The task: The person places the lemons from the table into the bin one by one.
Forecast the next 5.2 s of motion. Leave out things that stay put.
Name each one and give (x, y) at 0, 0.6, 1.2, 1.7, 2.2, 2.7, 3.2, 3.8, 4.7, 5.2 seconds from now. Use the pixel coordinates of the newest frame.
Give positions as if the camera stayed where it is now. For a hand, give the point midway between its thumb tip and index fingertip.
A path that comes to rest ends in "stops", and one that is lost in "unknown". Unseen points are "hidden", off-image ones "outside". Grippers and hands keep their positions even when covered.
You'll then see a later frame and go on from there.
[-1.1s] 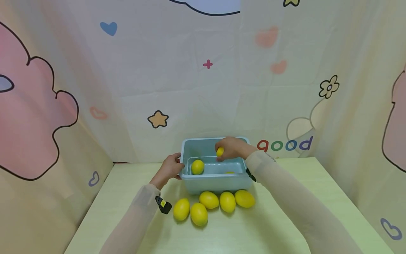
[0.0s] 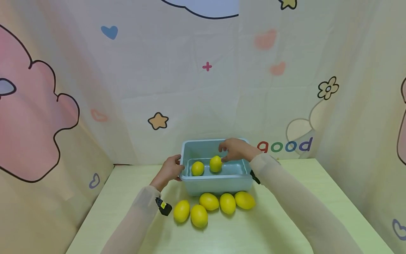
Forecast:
yellow lemon: (245, 200) (245, 200) (245, 200) (245, 200) (245, 200) (245, 200) (245, 200) (244, 201) (243, 202) (244, 210)
right hand: (222, 155) (223, 154) (224, 160) (229, 167) (236, 175) (240, 189) (241, 197) (239, 198) (236, 200) (237, 204)

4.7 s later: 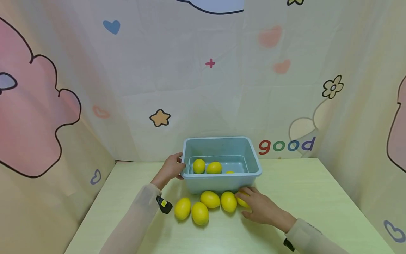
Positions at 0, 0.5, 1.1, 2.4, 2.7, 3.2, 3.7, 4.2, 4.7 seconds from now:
yellow lemon: (245, 200) (246, 209) (247, 213) (247, 214) (248, 215) (246, 211) (245, 203) (244, 191) (244, 182)
right hand: (238, 199) (239, 203) (243, 210) (240, 212) (241, 212) (239, 207) (236, 199) (235, 188) (234, 179)

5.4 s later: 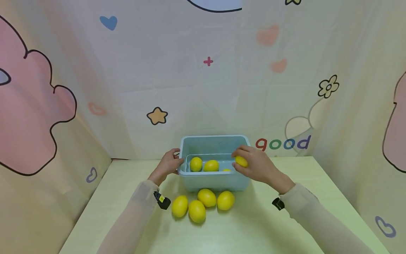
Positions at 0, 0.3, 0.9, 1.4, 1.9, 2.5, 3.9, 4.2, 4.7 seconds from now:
yellow lemon: (242, 162) (240, 154) (237, 142) (236, 138) (234, 136) (231, 136) (233, 158) (232, 165) (232, 165)
right hand: (233, 160) (231, 153) (230, 142) (230, 139) (227, 138) (225, 138) (224, 145) stops

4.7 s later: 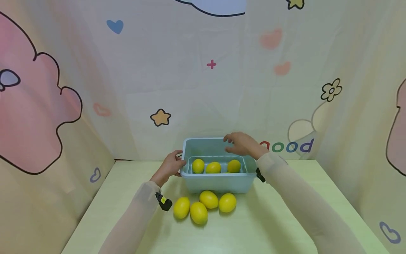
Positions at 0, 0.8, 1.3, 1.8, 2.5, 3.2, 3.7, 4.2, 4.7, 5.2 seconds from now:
left hand: (188, 154) (188, 154) (188, 154) (189, 154) (189, 154) (187, 153) (183, 153) (188, 162) (188, 183) (189, 194)
right hand: (226, 145) (237, 146) (247, 146) (253, 149) (252, 154) stops

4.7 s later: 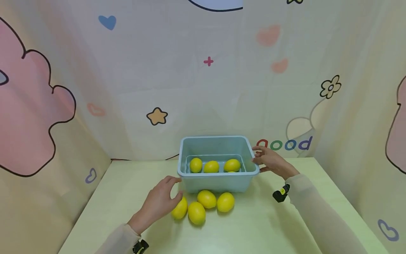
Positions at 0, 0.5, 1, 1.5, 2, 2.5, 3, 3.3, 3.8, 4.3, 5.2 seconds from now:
yellow lemon: (180, 208) (180, 208) (181, 207) (183, 205) (183, 207) (180, 208) (178, 208) (183, 207) (187, 200) (187, 184) (191, 163)
left hand: (186, 183) (187, 194) (189, 199) (191, 199) (190, 203) (188, 206) (187, 203) (191, 202) (197, 194) (197, 180) (200, 160)

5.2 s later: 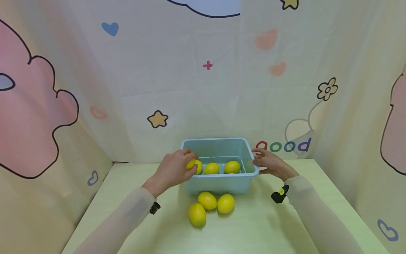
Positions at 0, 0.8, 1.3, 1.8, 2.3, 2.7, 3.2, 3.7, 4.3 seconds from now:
yellow lemon: (191, 164) (196, 149) (197, 144) (197, 146) (197, 153) (195, 156) (195, 168) stops
left hand: (200, 161) (205, 148) (206, 144) (207, 148) (208, 154) (208, 156) (207, 156) (206, 159) (206, 169)

